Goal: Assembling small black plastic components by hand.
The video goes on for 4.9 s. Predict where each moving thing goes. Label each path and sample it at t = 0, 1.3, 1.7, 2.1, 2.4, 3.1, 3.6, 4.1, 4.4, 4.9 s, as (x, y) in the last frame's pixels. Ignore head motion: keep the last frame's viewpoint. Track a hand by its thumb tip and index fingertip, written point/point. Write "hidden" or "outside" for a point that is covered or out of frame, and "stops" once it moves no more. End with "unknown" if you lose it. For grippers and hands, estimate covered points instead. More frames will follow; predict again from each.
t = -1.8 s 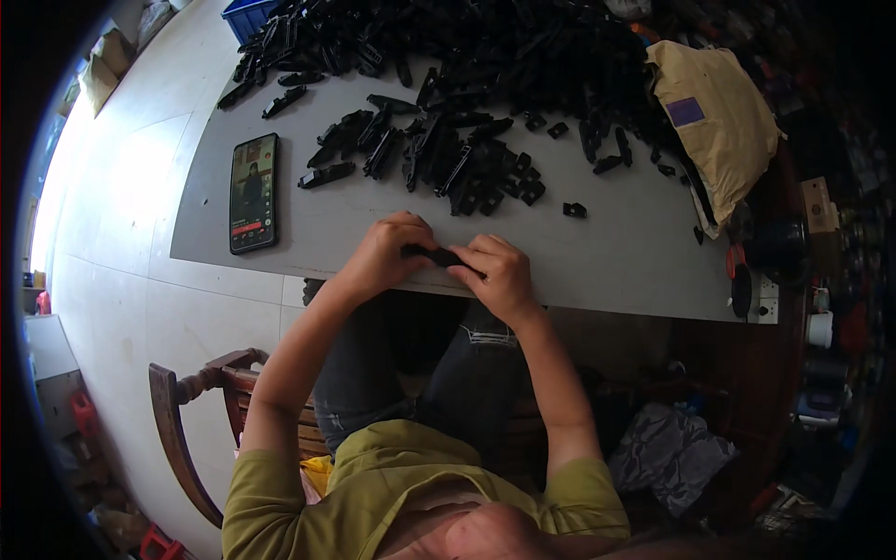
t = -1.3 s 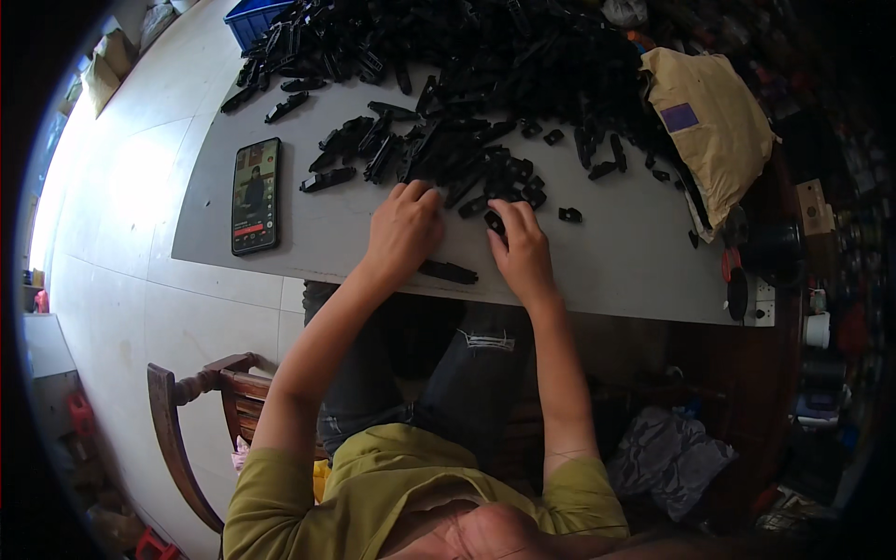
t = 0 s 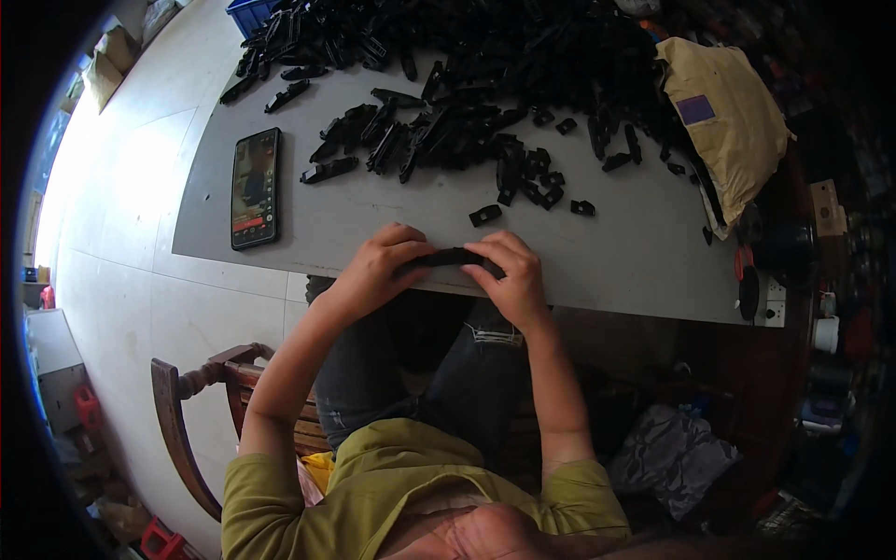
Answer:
long black plastic part: (437, 258) (436, 277) hidden hidden hidden hidden hidden hidden hidden hidden
long black plastic part: hidden (433, 254) (445, 274) (445, 274) (445, 274) hidden hidden hidden hidden hidden
small black plastic clip: (484, 216) (471, 255) hidden hidden hidden hidden hidden hidden hidden hidden
long black plastic part: hidden (403, 177) (403, 177) (423, 225) (435, 232) (447, 247) (447, 247) (447, 247) hidden hidden
small black plastic clip: hidden hidden hidden (513, 211) (499, 239) hidden hidden hidden hidden hidden
long black plastic part: hidden hidden hidden hidden hidden (454, 175) (422, 209) (424, 237) (437, 254) (440, 261)
small black plastic clip: hidden hidden hidden hidden hidden hidden (507, 226) (489, 259) (468, 251) (482, 263)
left hand: (418, 270)/(432, 246) (412, 261)/(417, 245) (413, 222)/(412, 198) (402, 225)/(406, 205) (421, 242)/(434, 219) (434, 199)/(449, 174) (404, 212)/(413, 190) (410, 252)/(410, 235) (421, 268)/(427, 252) (425, 275)/(429, 257)
right hand: (466, 268)/(469, 242) (463, 266)/(459, 239) (483, 211)/(499, 201) (502, 217)/(511, 197) (491, 241)/(497, 221) (475, 196)/(491, 177) (495, 224)/(501, 203) (480, 265)/(490, 251) (464, 256)/(471, 236) (467, 275)/(470, 251)

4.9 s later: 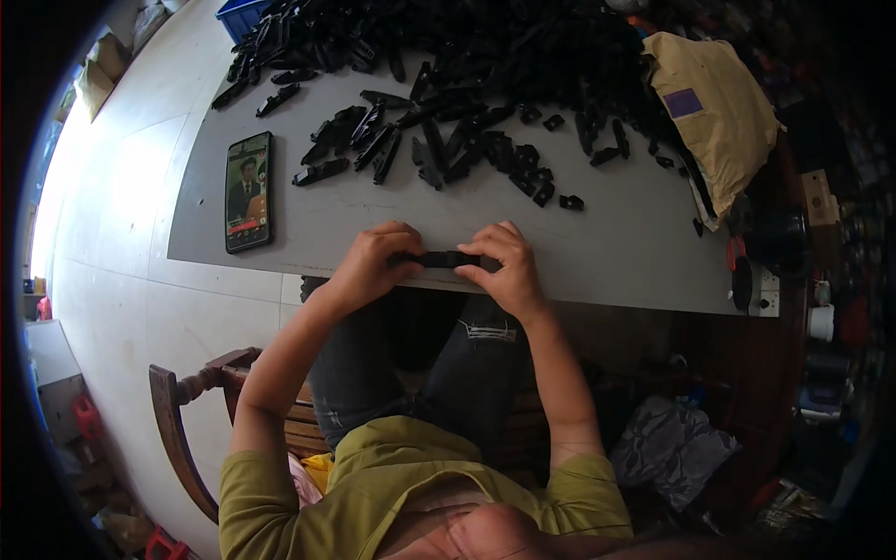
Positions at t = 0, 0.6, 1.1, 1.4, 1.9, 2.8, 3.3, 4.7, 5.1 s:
long black plastic part: (431, 259) (443, 276) stops
long black plastic part: hidden (441, 208) (451, 221) (440, 238) (448, 242) (444, 258) stops
small black plastic clip: hidden (544, 202) (523, 241) (482, 245) (494, 249) hidden hidden hidden hidden
long black plastic part: hidden hidden hidden hidden hidden (437, 172) (437, 188) (465, 244) (465, 244)
left hand: (417, 273)/(420, 255) (428, 213)/(444, 197) (443, 240)/(446, 216) (436, 246)/(446, 225) (433, 250)/(442, 229) (425, 165)/(441, 153) (436, 201)/(443, 175) (472, 181)/(461, 165) (487, 190)/(484, 177)
right hand: (458, 272)/(461, 249) (536, 199)/(544, 193) (511, 242)/(520, 227) (472, 252)/(477, 228) (479, 261)/(484, 236) (559, 215)/(566, 199) (554, 210)/(549, 189) (514, 187)/(520, 171) (510, 195)/(522, 187)

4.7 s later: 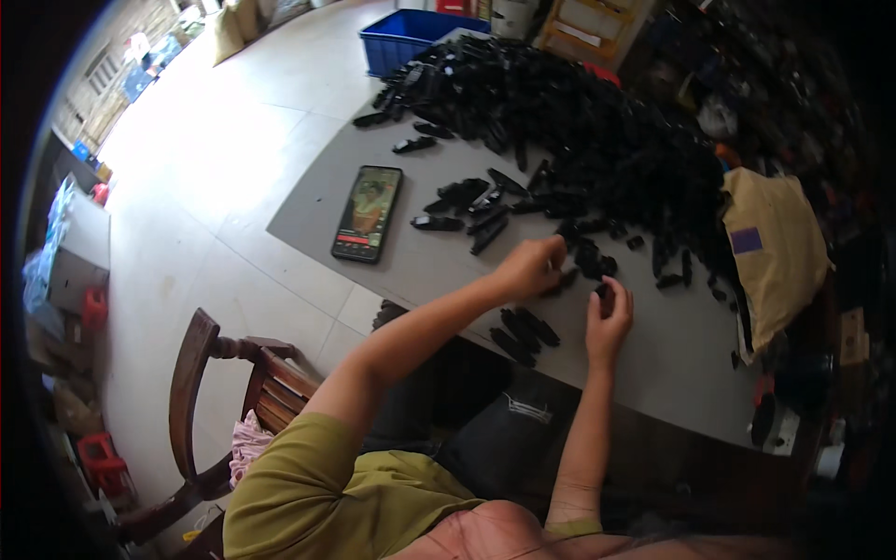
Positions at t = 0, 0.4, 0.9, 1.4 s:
long black plastic part: (560, 283) (570, 279) (572, 283) (544, 304)
small black plastic clip: (605, 298) (598, 305) (597, 310) (572, 321)
left hand: (563, 278)/(558, 261) (571, 290)/(572, 277) (569, 296)/(573, 271) (536, 312)/(540, 297)
right hand: (595, 293)/(603, 281) (589, 300)/(600, 296) (582, 305)/(589, 298) (556, 321)/(564, 306)

